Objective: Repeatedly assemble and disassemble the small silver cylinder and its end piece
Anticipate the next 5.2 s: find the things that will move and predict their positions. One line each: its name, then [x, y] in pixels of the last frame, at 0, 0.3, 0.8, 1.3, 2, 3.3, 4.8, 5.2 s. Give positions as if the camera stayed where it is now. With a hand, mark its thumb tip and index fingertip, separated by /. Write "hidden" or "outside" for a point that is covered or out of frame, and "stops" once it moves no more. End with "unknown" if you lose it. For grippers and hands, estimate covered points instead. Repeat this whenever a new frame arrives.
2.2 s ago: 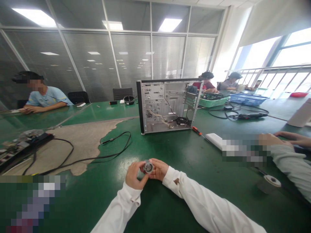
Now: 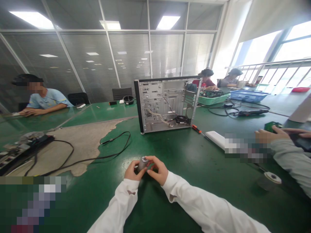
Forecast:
left hand: [145, 168]/[141, 164] [147, 170]/[145, 163] [147, 171]/[146, 162] [145, 170]/[144, 158] [146, 173]/[145, 162] stops
right hand: [148, 172]/[146, 159] [151, 173]/[144, 163] [151, 169]/[146, 161] [149, 170]/[148, 161] [147, 173]/[146, 163] [153, 155]/[151, 155] [155, 161]/[161, 167] [153, 167]/[149, 161]

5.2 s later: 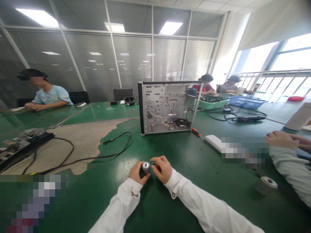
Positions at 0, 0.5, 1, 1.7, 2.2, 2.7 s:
small silver cylinder: [145, 168] [148, 168] [149, 169] [200, 184] [230, 189] [274, 195]
left hand: [148, 174]/[146, 165] [147, 175]/[145, 159] [146, 178]/[147, 161] [143, 172]/[145, 161] stops
right hand: [154, 168]/[151, 161] [148, 176]/[147, 161] [148, 176]/[147, 165] [199, 191]/[197, 177] unknown

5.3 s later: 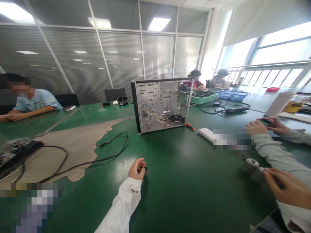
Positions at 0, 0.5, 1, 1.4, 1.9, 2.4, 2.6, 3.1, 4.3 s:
small silver cylinder: [249, 166] [234, 162] [222, 158] [151, 163] [145, 166] [146, 165] [146, 165] [149, 165] [150, 164]

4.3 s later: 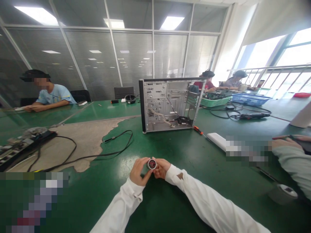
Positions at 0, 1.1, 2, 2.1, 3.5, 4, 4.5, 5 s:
small silver cylinder: [152, 164] [146, 163] [143, 162] [144, 164] stops
left hand: [150, 170]/[150, 160] [147, 165]/[143, 156] [146, 165]/[140, 157] [147, 167]/[142, 158] [147, 169]/[144, 157] stops
right hand: [153, 157]/[152, 165] [155, 157]/[149, 170] [155, 164]/[152, 157] [154, 168]/[151, 158] [154, 171]/[149, 162] [153, 167]/[150, 160] [148, 163]/[146, 160] [147, 158]/[147, 158]

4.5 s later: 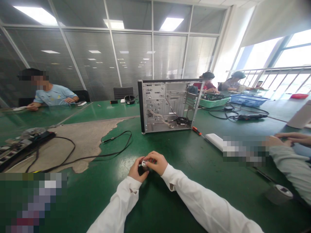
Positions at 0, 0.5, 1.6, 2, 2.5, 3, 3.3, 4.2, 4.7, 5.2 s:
small silver cylinder: [145, 166] [144, 166] [145, 166] [145, 166] [145, 165] [145, 166] [145, 165] [145, 165] [145, 165] [152, 171]
tiny dark end piece: hidden [145, 158] [152, 164] stops
left hand: [146, 172]/[144, 158] [146, 172]/[144, 158] [146, 172]/[145, 159] [146, 173]/[145, 160] [147, 173]/[144, 163] [147, 173]/[144, 164] [147, 173]/[144, 164] [147, 173]/[144, 164] [147, 173]/[144, 164] [154, 179]/[150, 173]
right hand: [147, 164]/[144, 161] [146, 160]/[145, 159] [156, 167]/[151, 158] [169, 165]/[162, 159] [168, 164]/[163, 161] [168, 164]/[163, 161] [168, 164]/[163, 162] [168, 164]/[163, 161] [168, 164]/[163, 161] [156, 178]/[153, 165]

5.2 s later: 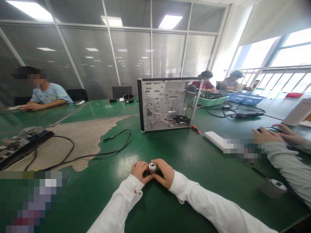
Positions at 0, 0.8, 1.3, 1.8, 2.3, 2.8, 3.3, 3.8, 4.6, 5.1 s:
small silver cylinder: [152, 168] [246, 198] [288, 197] [275, 187] [275, 187] [275, 187] [275, 187] [275, 187] [275, 187] hidden
tiny dark end piece: [152, 161] [152, 161] [152, 161] [152, 161] hidden hidden hidden hidden [275, 180] hidden
left hand: [154, 175]/[150, 170] [150, 170]/[153, 165] [148, 167]/[151, 164] [145, 166]/[148, 162] [145, 166]/[147, 161] stops
right hand: [156, 175]/[152, 162] [245, 204]/[248, 191] [281, 197]/[292, 187] [268, 187]/[289, 177] [156, 170]/[148, 164] [173, 178]/[168, 179] [274, 178]/[273, 172] [279, 179]/[278, 175] [277, 184]/[279, 180] unknown

